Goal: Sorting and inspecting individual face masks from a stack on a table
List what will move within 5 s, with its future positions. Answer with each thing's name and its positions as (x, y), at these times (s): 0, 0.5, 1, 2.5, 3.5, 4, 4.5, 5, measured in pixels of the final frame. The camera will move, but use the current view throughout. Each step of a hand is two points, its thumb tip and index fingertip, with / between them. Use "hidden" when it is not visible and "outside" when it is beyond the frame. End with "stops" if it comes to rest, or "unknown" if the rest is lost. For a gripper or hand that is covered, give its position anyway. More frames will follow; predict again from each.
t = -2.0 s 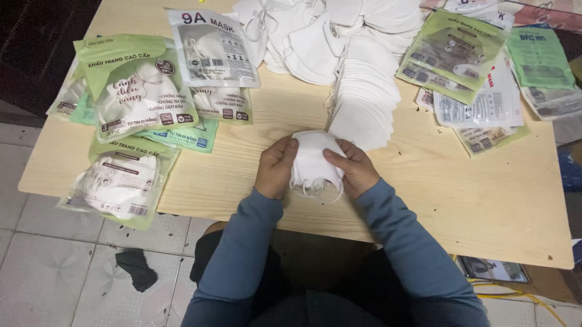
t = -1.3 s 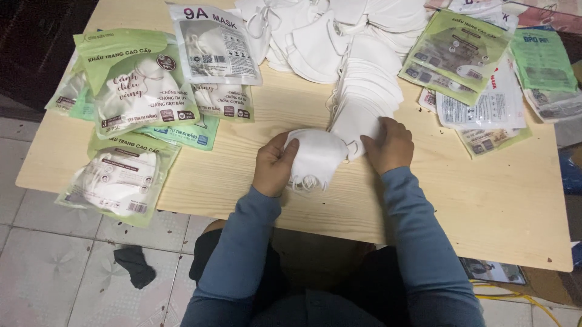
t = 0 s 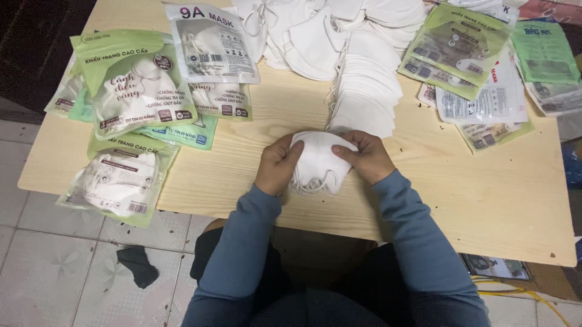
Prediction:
white face mask: (361, 118) (357, 122) (365, 123) (325, 162) hidden hidden hidden hidden
white face mask: hidden hidden hidden (359, 119) (329, 156) (326, 158) hidden hidden
white face mask: hidden hidden hidden hidden hidden (359, 116) (357, 119) (355, 127)
right hand: (334, 147)/(338, 143) (367, 136)/(386, 112) (393, 114)/(399, 112) (369, 134)/(392, 111) (354, 139)/(354, 136) (365, 128)/(367, 126) (375, 129)/(389, 115) (379, 123)/(382, 121)

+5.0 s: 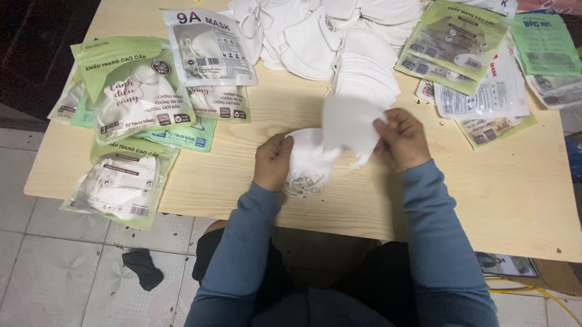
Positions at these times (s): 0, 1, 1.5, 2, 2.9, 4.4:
white face mask: (352, 126) (318, 153) hidden hidden hidden hidden
white face mask: hidden (357, 111) (356, 117) (321, 153) (315, 153) hidden
white face mask: hidden hidden hidden (363, 107) (363, 107) (315, 153)
right hand: (375, 122)/(379, 119) (369, 130)/(388, 110) (381, 118)/(384, 117) (339, 140)/(345, 141) (391, 108)/(395, 107) (381, 103)/(393, 91)

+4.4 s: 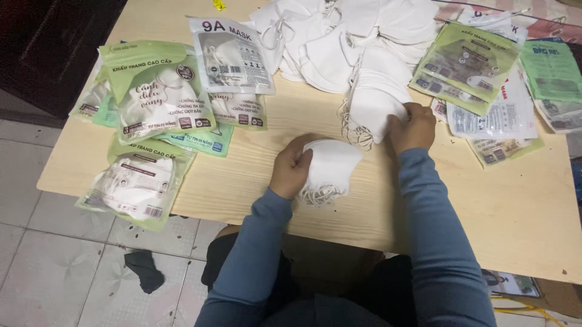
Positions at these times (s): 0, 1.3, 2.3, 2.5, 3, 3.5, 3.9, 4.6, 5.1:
stack of white face masks: (328, 169) (322, 174) (316, 173) (319, 172) (324, 174) (321, 164) (311, 157) (312, 165) (316, 161)
white face mask: (376, 111) (339, 160) (351, 154) (357, 155) (338, 163) (325, 157) hidden hidden hidden
white face mask: hidden hidden hidden hidden hidden (375, 105) (370, 105) (331, 153) (319, 155)
left hand: (310, 148)/(313, 134) (299, 135)/(313, 146) (303, 148)/(306, 149) (300, 145)/(301, 145) (305, 145)/(310, 148) (295, 141)/(299, 136) (278, 135)/(284, 125) (288, 135)/(300, 125) (290, 138)/(299, 130)
right hand: (394, 118)/(406, 107) (365, 152)/(368, 147) (379, 146)/(382, 145) (383, 145)/(386, 145) (363, 153)/(367, 151) (383, 135)/(386, 132) (379, 120)/(401, 100) (353, 144)/(356, 144) (374, 114)/(377, 109)

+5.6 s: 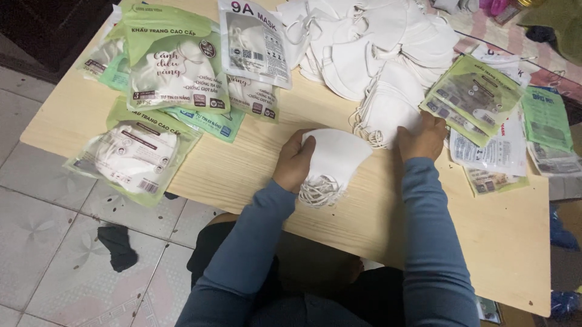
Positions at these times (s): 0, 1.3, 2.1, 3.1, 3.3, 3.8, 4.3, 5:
white face mask: (389, 116) (339, 158) (337, 157) hidden hidden hidden hidden hidden
white face mask: hidden (392, 111) (382, 115) (381, 116) (379, 118) (366, 155) (340, 165) (342, 163)
left hand: (310, 136)/(319, 130) (313, 137)/(322, 131) (312, 138)/(319, 132) (314, 138)/(322, 132) (315, 138)/(323, 133) (313, 136)/(320, 130) (324, 140)/(328, 134) (318, 145)/(323, 129)
right hand: (400, 129)/(424, 113) (375, 143)/(376, 145) (405, 124)/(410, 119) (390, 128)/(402, 123) (392, 127)/(399, 124) (379, 159)/(387, 135) (350, 171)/(355, 149) (388, 134)/(415, 114)

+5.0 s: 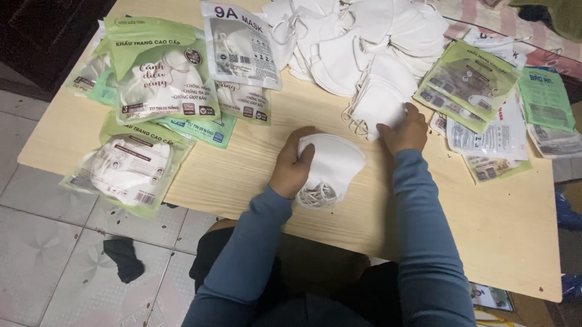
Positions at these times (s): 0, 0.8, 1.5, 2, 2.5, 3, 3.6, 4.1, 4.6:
stack of white face masks: (328, 167) (326, 180) (315, 172) (353, 147) (357, 140) (359, 142) (358, 137) (372, 135) (372, 135)
white face mask: (377, 109) (340, 167) (286, 123) (291, 125) (303, 130) (315, 140) (319, 148) (326, 158) (324, 155)
left hand: (308, 144)/(313, 128) (323, 145)/(324, 146) (250, 119)/(258, 115) (256, 121)/(265, 118) (266, 122)/(276, 121) (281, 127)/(292, 127) (292, 132)/(302, 129) (303, 139)/(310, 137) (305, 140)/(311, 136)
right hand: (382, 127)/(408, 105) (358, 157)/(361, 150) (317, 168)/(333, 136) (358, 147)/(372, 120) (358, 148)/(371, 120) (343, 173)/(350, 147) (356, 152)/(376, 121) (369, 151)/(392, 124) (385, 138)/(393, 135)

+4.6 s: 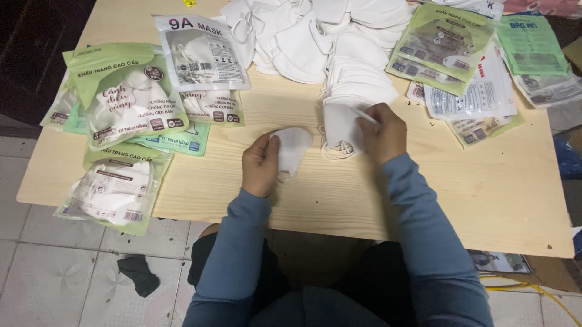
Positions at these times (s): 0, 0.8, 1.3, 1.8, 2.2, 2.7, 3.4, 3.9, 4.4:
white face mask: (291, 150) (306, 163) (306, 160) (295, 151) (302, 153) (303, 154) (299, 152) (306, 157) (300, 155)
white face mask: (348, 123) (315, 159) (310, 157) hidden hidden hidden hidden hidden hidden
white face mask: hidden (352, 116) (348, 120) (350, 119) (312, 146) (305, 149) hidden hidden hidden
white face mask: hidden hidden hidden hidden (351, 112) (351, 112) (347, 124) (317, 150) (337, 149)
left hand: (273, 137)/(280, 132) (287, 139)/(297, 135) (281, 140)/(288, 138) (274, 136)/(281, 130) (277, 134)/(284, 124) (281, 135)/(285, 126) stops
right hand: (360, 120)/(367, 115) (321, 145)/(327, 140) (360, 130)/(375, 106) (365, 118)/(376, 117) (320, 144)/(329, 143) (338, 130)/(344, 120) (366, 115)/(375, 114) (339, 133)/(345, 131) (343, 132)/(348, 127)

